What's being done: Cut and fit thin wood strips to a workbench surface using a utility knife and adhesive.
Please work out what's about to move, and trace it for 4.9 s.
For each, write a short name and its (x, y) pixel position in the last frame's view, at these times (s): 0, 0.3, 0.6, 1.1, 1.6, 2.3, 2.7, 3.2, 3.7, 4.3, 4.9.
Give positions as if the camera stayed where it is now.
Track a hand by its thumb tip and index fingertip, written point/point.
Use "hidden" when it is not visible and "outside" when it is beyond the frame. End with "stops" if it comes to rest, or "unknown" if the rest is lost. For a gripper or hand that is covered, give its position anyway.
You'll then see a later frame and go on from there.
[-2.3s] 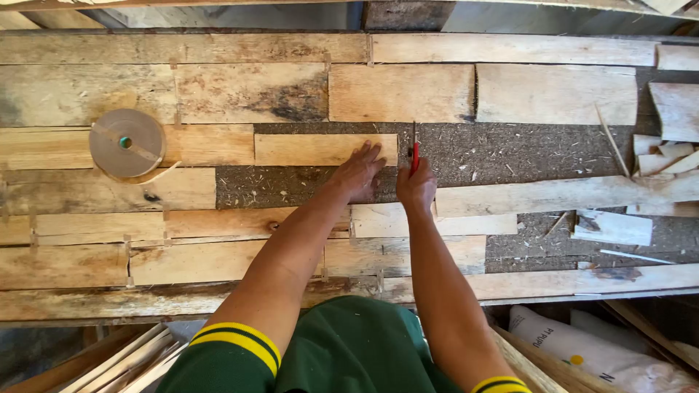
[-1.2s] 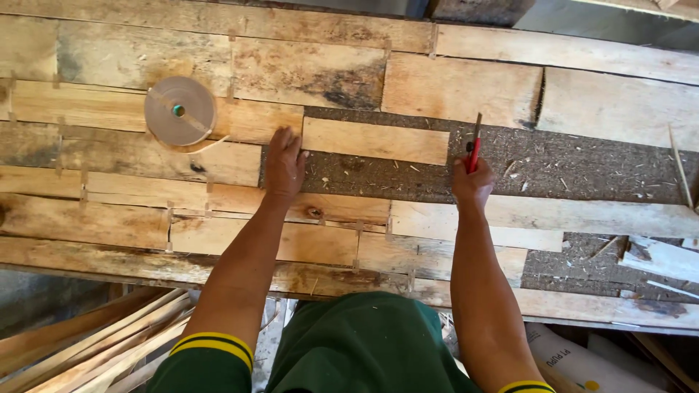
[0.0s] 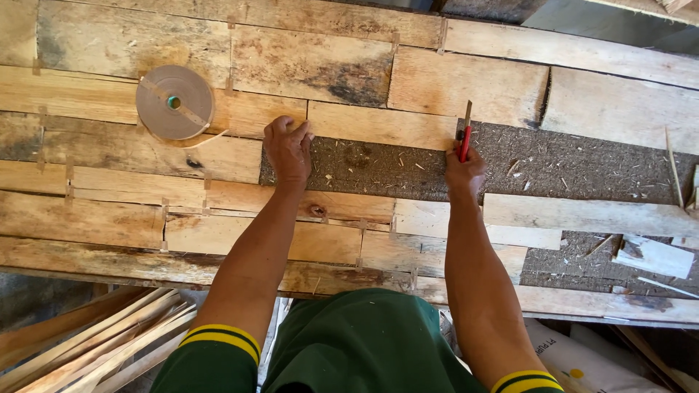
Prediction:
red utility knife: (465, 135) (461, 136) (461, 136) (458, 139) (454, 140) (454, 139) (465, 139) (456, 238) (450, 277) (535, 254) (620, 216)
long pale veneer strip: (606, 216) (606, 216) (606, 216) (606, 216) (606, 216) (606, 216) (606, 216) (606, 216) (606, 216) (606, 216) (672, 217)
left hand: (313, 135)/(309, 124) (309, 135)/(307, 124) (308, 135)/(304, 115) (300, 129)/(305, 114) (302, 135)/(302, 115) (311, 114)/(303, 97) (295, 130)/(315, 101) (294, 122)/(302, 104) (334, 172)/(315, 142) (436, 276)/(440, 256) (496, 296)/(498, 276)
right hand: (450, 150)/(455, 146) (447, 151)/(453, 147) (446, 152)/(453, 146) (445, 154)/(451, 148) (444, 156)/(449, 153) (442, 156)/(453, 146) (450, 153)/(452, 148) (447, 242)/(449, 241) (441, 280)/(444, 277) (529, 257)/(532, 251) (620, 236)/(633, 198)

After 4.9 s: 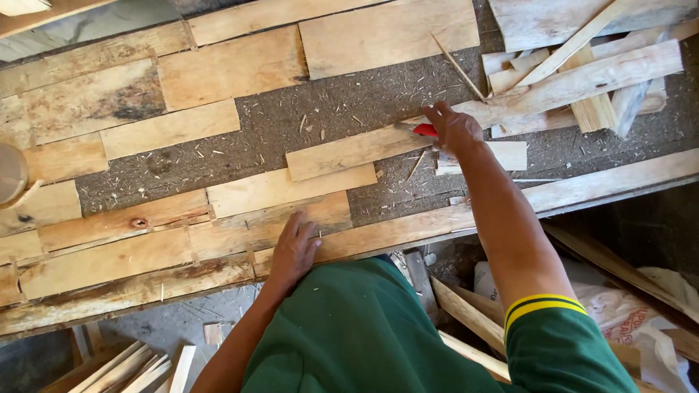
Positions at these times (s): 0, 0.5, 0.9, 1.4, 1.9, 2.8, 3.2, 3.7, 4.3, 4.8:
red utility knife: (424, 129) (449, 149) (551, 77) (552, 97) (390, 146) (306, 139) (304, 129) (323, 126) (318, 134) (307, 117)
long pale veneer strip: (486, 112) (505, 145) (483, 148) stops
narrow yellowish wood strip: (570, 46) (570, 46) (578, 41) (547, 86) (342, 58) (189, 161) (199, 158) (223, 152) (225, 148) (211, 128)
left hand: (319, 243)/(312, 223) (323, 237)/(316, 218) (325, 234)/(317, 217) (305, 231)/(295, 213) (263, 185)/(260, 174) (164, 166)/(163, 169) (164, 170)/(169, 171) (161, 173)/(162, 173) (163, 166)/(164, 166) (168, 169)/(135, 151)
right hand: (433, 148)/(425, 107) (457, 175)/(451, 139) (518, 90)/(546, 84) (537, 89)/(568, 83) (379, 158)/(387, 145) (292, 155)/(297, 150) (290, 143)/(293, 141) (309, 131)/(312, 128) (303, 135)/(308, 134) (292, 115)/(298, 113)

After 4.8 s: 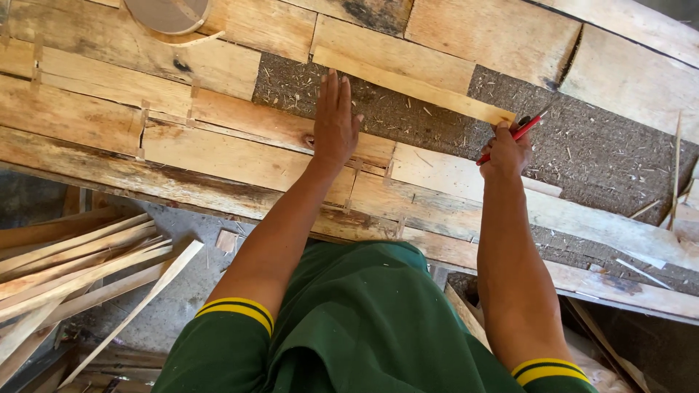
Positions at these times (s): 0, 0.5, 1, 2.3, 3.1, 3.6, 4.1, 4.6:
red utility knife: (519, 133) (517, 124) (517, 122) (452, 92) (337, 63) stops
narrow yellowish wood strip: (414, 87) (408, 85) (409, 86) (401, 86) (396, 88) stops
right hand: (503, 122)/(508, 123) (498, 116)/(504, 117) (496, 117)/(501, 118) (447, 95)/(449, 83) (352, 69)/(347, 65) (351, 69)/(346, 65) (353, 70)/(347, 63) (359, 72)/(348, 64)

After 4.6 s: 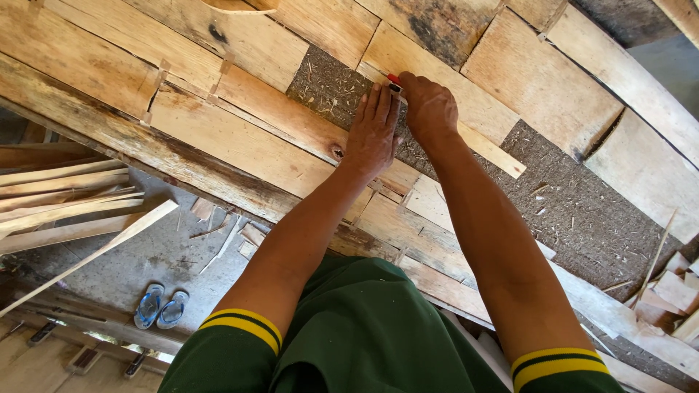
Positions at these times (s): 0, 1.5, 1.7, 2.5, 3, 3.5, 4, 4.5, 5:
red utility knife: (395, 81) (488, 31) (478, 22) (427, 53) (428, 58) (428, 67) (429, 78) (426, 94) (424, 109)
narrow yellowish wood strip: (446, 123) (467, 83) (445, 106) (413, 128) stops
left hand: (404, 137)/(393, 91) (480, 145)/(482, 134) (439, 153)/(439, 154) (402, 201)/(408, 151) (401, 199)/(410, 144) stops
right hand: (415, 97)/(406, 85) (501, 63)/(508, 27) (480, 44)/(489, 17) (430, 77)/(431, 48) (433, 84)/(433, 53) (430, 93)/(435, 60) (430, 99)/(435, 70) (414, 124)/(432, 89) (420, 135)/(429, 105)

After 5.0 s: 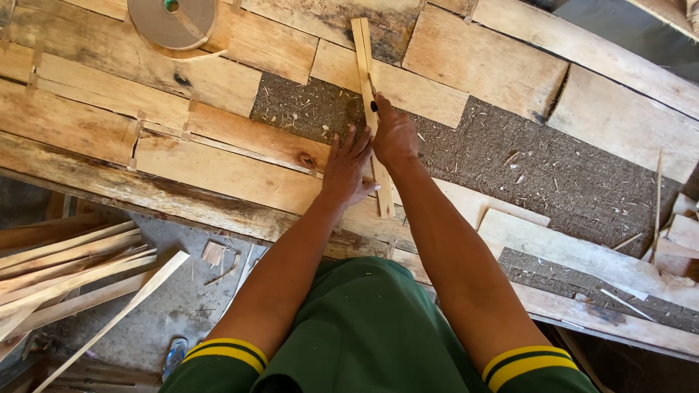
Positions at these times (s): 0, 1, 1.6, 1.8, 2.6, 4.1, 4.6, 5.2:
red utility knife: (376, 103) (379, 117) (378, 124) (379, 126) (381, 139) (385, 171) (385, 176) (385, 182)
right hand: (378, 126)/(379, 98) (387, 139)/(382, 112) (383, 143)/(382, 117) (384, 143)/(381, 119) (390, 157)/(383, 134) (391, 190)/(387, 165) (388, 194)/(389, 171) (389, 200)/(390, 174)

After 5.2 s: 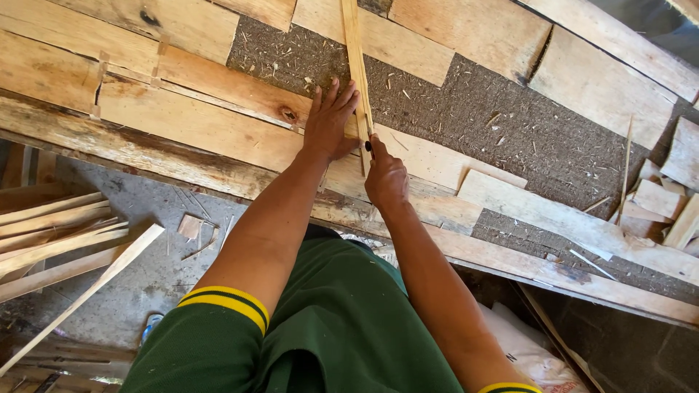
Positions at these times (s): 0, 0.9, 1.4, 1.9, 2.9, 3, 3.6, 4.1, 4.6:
red utility knife: (369, 143) (390, 165) (391, 166) (467, 167) (490, 124) (491, 123) (491, 114) (488, 114) (489, 108)
narrow yellowish wood strip: (357, 68) (360, 67) (358, 66) (382, 81) (392, 68) (392, 74) (391, 67) stops
left hand: (361, 145)/(356, 91) (364, 144)/(358, 87) (365, 106)/(357, 73) (370, 67)/(370, 67) (332, 45)/(323, 57) (315, 40)/(306, 49) (349, 83)/(334, 43) stops
right hand: (373, 161)/(374, 135) (365, 182)/(392, 170) (378, 177)/(389, 169) (451, 166)/(461, 155) (477, 112)/(482, 113) (478, 110)/(483, 111) (476, 102)/(480, 104) (471, 103)/(477, 109) (467, 103)/(472, 110)

